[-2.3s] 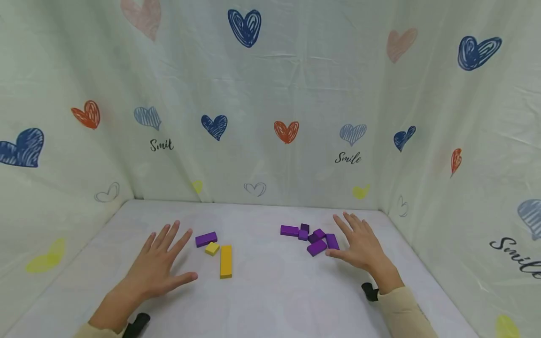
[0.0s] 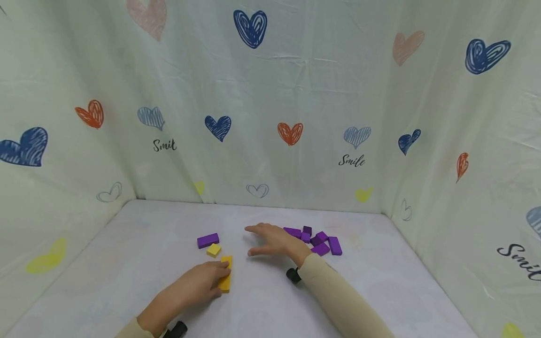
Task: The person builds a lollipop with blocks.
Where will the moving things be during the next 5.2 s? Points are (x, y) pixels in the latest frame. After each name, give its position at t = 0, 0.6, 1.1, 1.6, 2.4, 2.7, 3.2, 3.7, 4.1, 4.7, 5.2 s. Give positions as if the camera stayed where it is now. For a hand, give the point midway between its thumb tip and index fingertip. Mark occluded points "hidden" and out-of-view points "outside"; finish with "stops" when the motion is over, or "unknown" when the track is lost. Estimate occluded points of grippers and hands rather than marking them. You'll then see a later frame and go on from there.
long yellow block: (225, 274) (221, 286) (220, 288) (220, 288) (220, 287) (222, 286) (231, 283) (246, 280) (250, 280) stops
small yellow square block: (214, 250) (214, 250) (214, 250) (214, 251) (231, 248) (240, 246) (249, 247) (251, 250) (251, 255) stops
left hand: (223, 288) (217, 301) (215, 302) (215, 302) (215, 301) (218, 300) (228, 298) (243, 295) (249, 294) stops
right hand: (243, 244) (217, 250) (208, 256) (208, 258) (226, 250) (237, 248) (247, 248) (248, 251) (248, 257) (249, 259) (250, 261)

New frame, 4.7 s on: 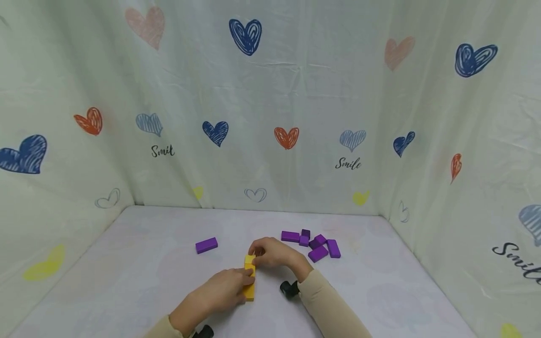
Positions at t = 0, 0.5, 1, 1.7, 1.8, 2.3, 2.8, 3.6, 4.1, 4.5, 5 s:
purple rectangular block: (290, 237) (290, 237) (290, 237) (290, 237) (290, 237) (290, 236) (290, 236) (287, 238) (272, 241) (260, 247) (252, 254)
right hand: (247, 263) (248, 264) (249, 265) (250, 266) (251, 264) (268, 245) (283, 238) (284, 240) (267, 244) (256, 249) (248, 255)

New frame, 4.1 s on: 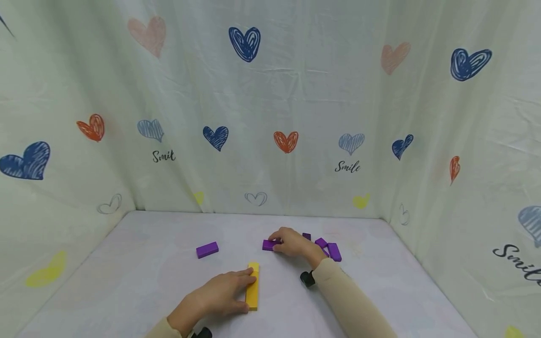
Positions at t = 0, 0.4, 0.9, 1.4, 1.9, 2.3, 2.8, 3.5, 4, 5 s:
purple rectangular block: (272, 245) (261, 251) (252, 257) stops
small purple square block: (304, 244) (304, 244) (304, 244) (304, 244) (304, 244) (304, 244) (304, 244) (304, 244) (304, 244) (287, 246)
right hand: (268, 248) (256, 253) (249, 259) (250, 260) (249, 260) (258, 256) (279, 250) (301, 246) (304, 246) (286, 249)

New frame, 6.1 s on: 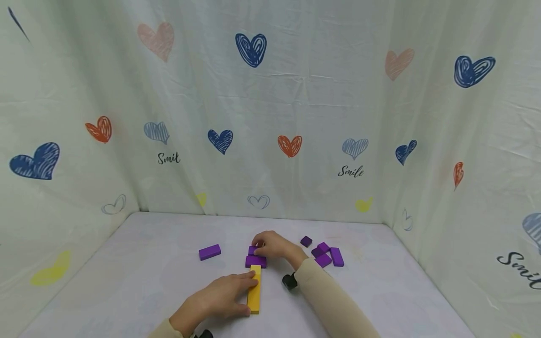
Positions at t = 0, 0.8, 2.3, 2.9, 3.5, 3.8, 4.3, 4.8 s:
small dark purple square block: (306, 241) (306, 241) hidden (306, 241) (298, 243) (288, 245) (279, 248) (273, 249)
right hand: (250, 253) (247, 255) (297, 239) (305, 242) (295, 245) (286, 246) (275, 250) (269, 251)

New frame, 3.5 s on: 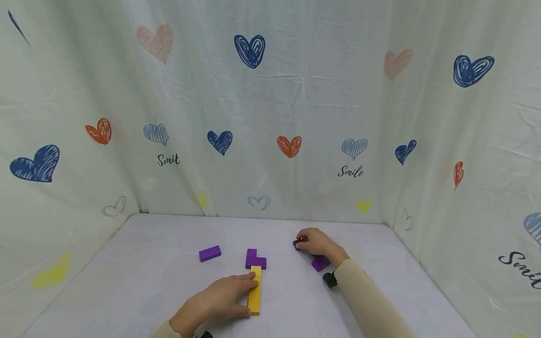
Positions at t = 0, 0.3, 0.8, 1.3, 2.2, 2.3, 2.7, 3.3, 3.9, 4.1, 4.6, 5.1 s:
small dark purple square block: (298, 243) (289, 246) (279, 249) (273, 250) (262, 253) stops
right hand: (295, 245) (286, 247) (275, 250) (269, 252) (257, 255) (257, 256) (257, 256) (264, 253) (300, 253) (310, 258) (321, 265) (319, 268)

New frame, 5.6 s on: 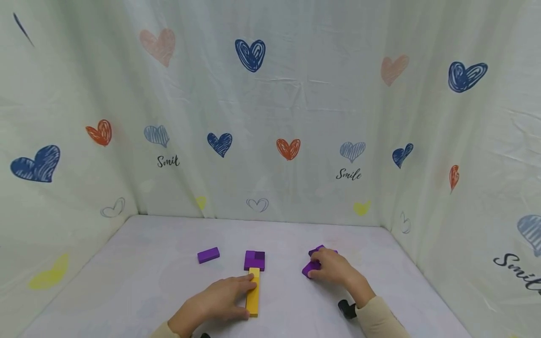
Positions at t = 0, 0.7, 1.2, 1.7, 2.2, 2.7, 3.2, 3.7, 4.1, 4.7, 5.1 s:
purple rectangular block: (311, 269) (289, 264) (278, 259) (272, 255) stops
right hand: (309, 272) (286, 267) (275, 262) (269, 258) stops

